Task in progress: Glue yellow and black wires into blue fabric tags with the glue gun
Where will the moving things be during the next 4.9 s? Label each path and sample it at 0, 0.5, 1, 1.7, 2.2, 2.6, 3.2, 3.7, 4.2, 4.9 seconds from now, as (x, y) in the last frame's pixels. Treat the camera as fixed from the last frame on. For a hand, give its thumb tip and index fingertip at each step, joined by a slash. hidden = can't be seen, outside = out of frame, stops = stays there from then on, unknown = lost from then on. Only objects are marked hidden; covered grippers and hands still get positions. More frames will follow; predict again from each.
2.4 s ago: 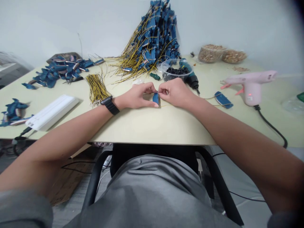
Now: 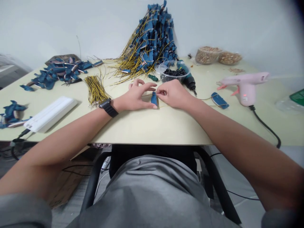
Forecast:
blue fabric tag with yellow and black wires: (154, 99) (155, 98) (154, 99) (155, 101) (157, 102) (160, 94) (153, 93) (151, 90) (150, 91) (150, 93)
left hand: (159, 112)/(156, 90) (160, 111)/(151, 102) (159, 111)/(149, 102) (157, 112)/(151, 104) (160, 113)/(156, 95) (162, 93)/(154, 80) (150, 83)/(149, 96) (149, 83)/(155, 92) (150, 91)/(153, 84) (151, 95)/(153, 92)
right hand: (159, 94)/(157, 100) (160, 94)/(158, 99) (160, 94)/(157, 99) (161, 95)/(157, 98) (160, 95)/(167, 99) (161, 95)/(168, 98) (152, 94)/(159, 98) (152, 91)/(154, 96) (149, 92)/(145, 85) (153, 91)/(147, 89)

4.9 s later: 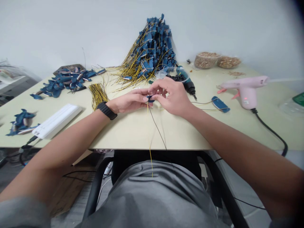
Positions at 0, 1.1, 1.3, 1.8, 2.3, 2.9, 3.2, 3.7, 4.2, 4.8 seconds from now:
blue fabric tag with yellow and black wires: (151, 99) (150, 88) (150, 90) (148, 93) (151, 95) (151, 96) (151, 97) stops
pink hot glue gun: (247, 87) (246, 86) (247, 82) (191, 53) (178, 74) (176, 77) (175, 78) stops
left hand: (152, 101)/(154, 98) (144, 78)/(156, 82) (142, 77)/(156, 85) (140, 80)/(154, 88) (143, 82)/(154, 92) (144, 84)/(154, 93) (144, 85)/(154, 94) (143, 86)/(155, 93) (143, 87)/(154, 94) (146, 89)/(154, 99)
right hand: (153, 97)/(148, 95) (234, 104)/(244, 100) (235, 97)/(241, 98) (176, 76)/(180, 76) (162, 89)/(168, 90) (163, 93)/(169, 92) (160, 94)/(169, 93) (160, 95)/(169, 96) (160, 94)/(169, 97) (162, 95)/(172, 98)

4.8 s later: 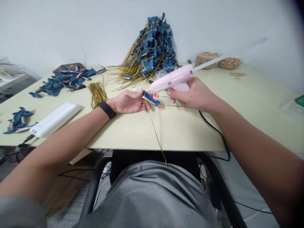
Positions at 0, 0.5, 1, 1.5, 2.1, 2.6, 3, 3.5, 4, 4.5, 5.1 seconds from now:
pink hot glue gun: (176, 79) (175, 80) (175, 80) (177, 79) (176, 79) (176, 79) (177, 79) (179, 79) (176, 83) (179, 83) (186, 76)

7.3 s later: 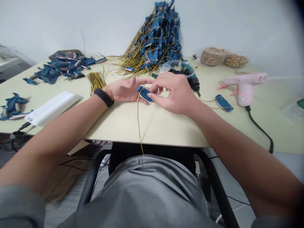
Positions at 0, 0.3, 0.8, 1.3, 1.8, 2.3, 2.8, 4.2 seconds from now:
blue fabric tag with yellow and black wires: (145, 94) (160, 82) (166, 90) (162, 93) (164, 104) (167, 106) (176, 116) (171, 108)
left hand: (142, 82)/(156, 86) (132, 47)/(144, 69) (157, 76)/(148, 78) (167, 105)/(161, 90) (167, 117)/(164, 100) (168, 122)/(169, 101) (178, 136)/(182, 111) (179, 124)/(172, 102)
right hand: (146, 97)/(152, 99) (155, 85)/(164, 86) (163, 92)/(169, 91) (165, 98)/(166, 97) (172, 99)/(178, 97) (172, 103)/(176, 101) (176, 76)/(191, 94) (162, 78)/(175, 92)

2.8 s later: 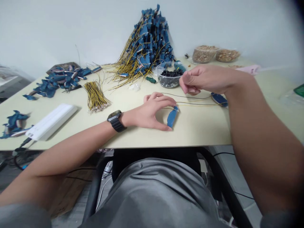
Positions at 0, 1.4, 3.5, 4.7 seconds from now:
blue fabric tag with yellow and black wires: (172, 117) (167, 109) stops
left hand: (177, 136)/(179, 111) (177, 124)/(168, 103) (146, 51)/(104, 40) (148, 113)/(139, 110)
right hand: (167, 78)/(186, 93) (154, 80)/(170, 93) (151, 78)/(166, 89) (156, 99)/(170, 99)

